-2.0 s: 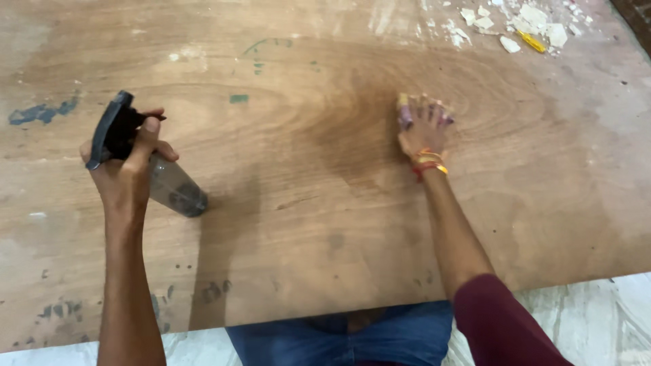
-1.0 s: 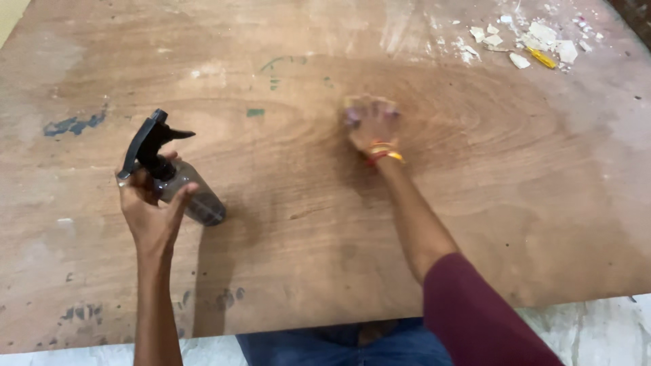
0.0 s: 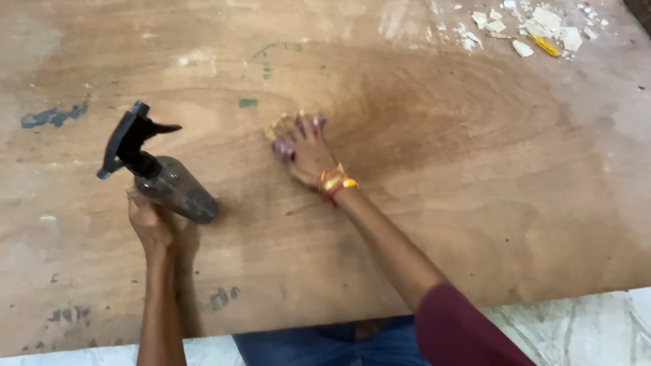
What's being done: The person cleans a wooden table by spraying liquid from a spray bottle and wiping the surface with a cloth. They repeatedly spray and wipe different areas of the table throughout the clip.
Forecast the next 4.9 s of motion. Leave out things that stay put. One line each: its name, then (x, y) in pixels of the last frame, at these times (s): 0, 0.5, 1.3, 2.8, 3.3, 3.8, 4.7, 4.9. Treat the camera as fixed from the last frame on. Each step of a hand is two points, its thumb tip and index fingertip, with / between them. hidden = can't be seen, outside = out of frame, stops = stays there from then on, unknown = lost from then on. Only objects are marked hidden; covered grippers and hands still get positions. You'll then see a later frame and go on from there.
grey translucent spray bottle with black trigger: (164, 178) (164, 178) (164, 178) (165, 184) (171, 186) (231, 161) (338, 144) (344, 139)
mustard and purple cloth: (294, 134) (349, 125) (419, 121) (468, 143) (485, 166) (373, 137) (417, 151) (484, 158)
left hand: (130, 191)/(155, 177) (136, 192)/(160, 179) (170, 200)/(125, 159) (178, 160)/(166, 168) (183, 161)/(177, 165) (250, 140)/(242, 139) (366, 123)/(359, 124) (375, 122)/(368, 122)
right hand: (292, 156)/(274, 130) (333, 147)/(329, 117) (397, 138)/(401, 111) (443, 161)/(451, 128) (469, 177)/(481, 149) (367, 160)/(361, 130) (413, 178)/(407, 141) (471, 174)/(480, 142)

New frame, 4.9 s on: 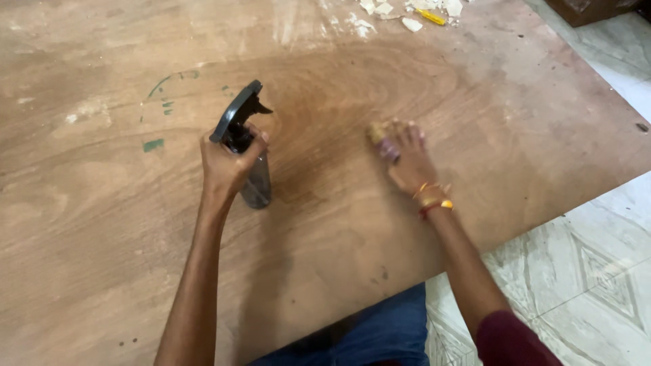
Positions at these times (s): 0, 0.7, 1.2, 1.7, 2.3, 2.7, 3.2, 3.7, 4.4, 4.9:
grey translucent spray bottle with black trigger: (246, 158) (254, 157) (254, 164) (256, 162) (258, 161) (259, 162) (259, 161) (261, 161) (264, 164) (268, 160)
mustard and purple cloth: (393, 139) (377, 147) (352, 119) (393, 106) (387, 109) (332, 101) (364, 89) (357, 121) (329, 123) (283, 103)
left hand: (265, 135)/(258, 137) (270, 136)/(264, 136) (267, 142)/(260, 141) (271, 142)/(264, 142) (273, 143)/(266, 140) (274, 143)/(267, 140) (275, 142)/(269, 142) (275, 141)/(268, 138) (279, 145)/(273, 144) (285, 144)/(278, 142)
right hand: (386, 157)/(385, 126) (381, 169)/(370, 137) (343, 137)/(334, 110) (372, 118)/(376, 94) (376, 127)/(376, 95) (326, 123)/(319, 97) (343, 105)/(347, 79) (356, 142)/(341, 108) (331, 144)/(317, 116) (276, 129)/(273, 103)

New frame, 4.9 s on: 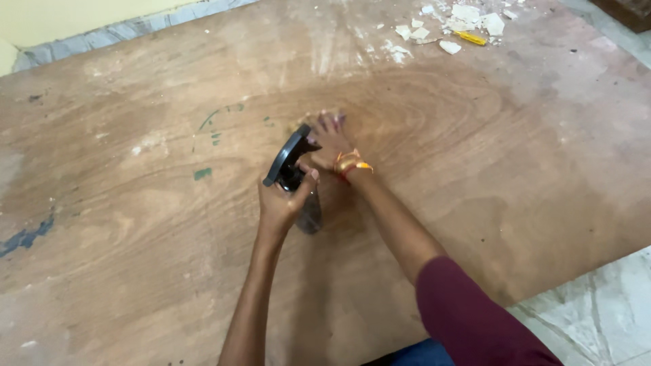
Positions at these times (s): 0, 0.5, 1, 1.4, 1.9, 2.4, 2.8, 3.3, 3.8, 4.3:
grey translucent spray bottle with black trigger: (299, 188) (269, 205) (263, 248) (261, 271) (245, 277) (263, 271) (273, 284) (266, 277) (160, 241) (140, 234)
mustard and purple cloth: (316, 128) (345, 168) (349, 187) (359, 162) (373, 149) (384, 142) (382, 140) (380, 147) (355, 138) (340, 145)
left hand: (315, 173)/(308, 171) (279, 175)/(275, 168) (279, 219)/(275, 181) (296, 237)/(279, 239) (263, 246)/(261, 212) (285, 238)/(284, 236) (300, 265)/(296, 253) (283, 260)/(282, 254) (153, 220)/(152, 191) (182, 224)/(108, 206)
right hand: (309, 153)/(307, 128) (340, 157)/(336, 148) (382, 162)/(349, 157) (394, 143)/(370, 132) (409, 133)/(382, 117) (419, 128)/(392, 110) (415, 125)/(390, 108) (415, 131)/(384, 115) (350, 142)/(346, 124) (319, 158)/(323, 131)

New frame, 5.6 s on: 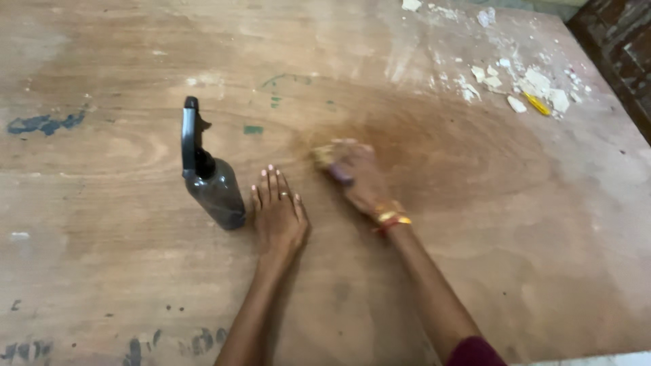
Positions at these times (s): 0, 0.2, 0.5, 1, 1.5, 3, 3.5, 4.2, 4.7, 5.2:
mustard and purple cloth: (340, 160) (385, 126) (302, 119) (374, 111) (329, 135) (341, 186) (334, 171) (363, 190) (453, 201) (432, 232)
left hand: (298, 197)/(277, 171) (300, 195)/(279, 171) (300, 194)/(278, 169) (303, 193)/(290, 161) (304, 194)/(292, 161) (297, 191)/(282, 166) (298, 183)/(284, 167) (307, 196)/(291, 170) (324, 214)/(309, 183) (327, 216)/(313, 185)
right hand: (349, 177)/(331, 158) (367, 134)/(371, 110) (285, 131)/(289, 108) (357, 123)/(360, 97) (342, 154)/(316, 130) (349, 206)/(328, 177) (326, 193)/(316, 162) (349, 211)/(344, 177) (430, 205)/(436, 180) (427, 253)/(416, 221)

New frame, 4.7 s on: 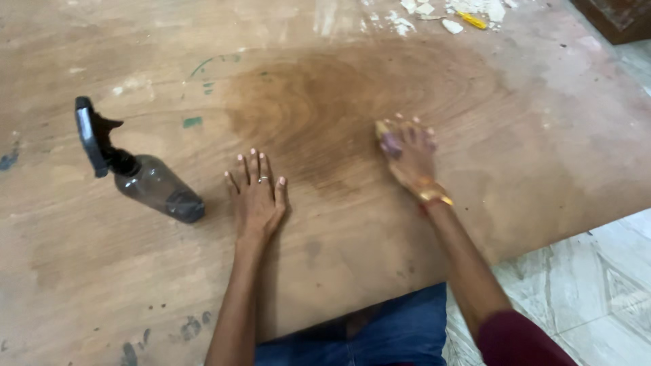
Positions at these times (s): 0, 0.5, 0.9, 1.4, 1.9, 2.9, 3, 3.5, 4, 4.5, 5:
mustard and purple cloth: (403, 137) (387, 171) (405, 95) (444, 93) (378, 96) (414, 67) (410, 61) (332, 103) (411, 60) (373, 147) (329, 154)
left hand: (281, 180)/(260, 154) (285, 180)/(265, 155) (285, 183)/(266, 157) (290, 181)/(270, 154) (292, 178)/(272, 150) (294, 176)/(275, 147) (295, 175)/(276, 148) (295, 181)/(276, 151) (293, 177)/(273, 148) (287, 177)/(266, 145) (284, 181)/(269, 154)
right hand: (382, 147)/(382, 121) (387, 192)/(369, 164) (387, 109)/(393, 85) (428, 99)/(433, 75) (379, 105)/(367, 85) (404, 82)/(401, 64) (394, 71)/(399, 54) (339, 117)/(317, 96) (395, 68)/(400, 49) (376, 167)/(358, 138) (324, 175)/(312, 145)

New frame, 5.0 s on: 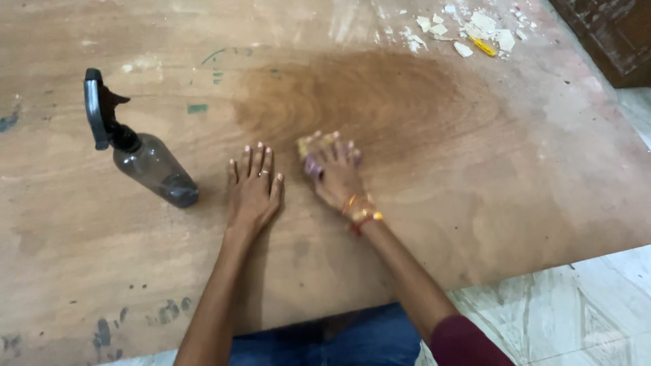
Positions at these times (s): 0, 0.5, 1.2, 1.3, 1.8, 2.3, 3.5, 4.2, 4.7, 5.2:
mustard and purple cloth: (327, 154) (398, 156) (391, 168) (365, 158) (386, 184) (286, 182) (304, 155) (323, 172) (280, 211) (261, 157)
left hand: (280, 177)/(267, 149) (283, 183)/(269, 155) (280, 186)/(268, 157) (280, 186)/(267, 158) (275, 193)/(265, 165) (256, 198)/(244, 171) (244, 216)/(225, 188) (235, 232)/(223, 198) (229, 231)/(217, 199) (198, 166)/(112, 136)
right hand: (320, 174)/(310, 143) (380, 173)/(379, 140) (376, 194)/(371, 149) (355, 180)/(346, 143) (380, 206)/(368, 165) (280, 203)/(266, 169) (297, 180)/(283, 141) (312, 195)/(303, 158) (282, 231)/(259, 196) (253, 176)/(235, 147)

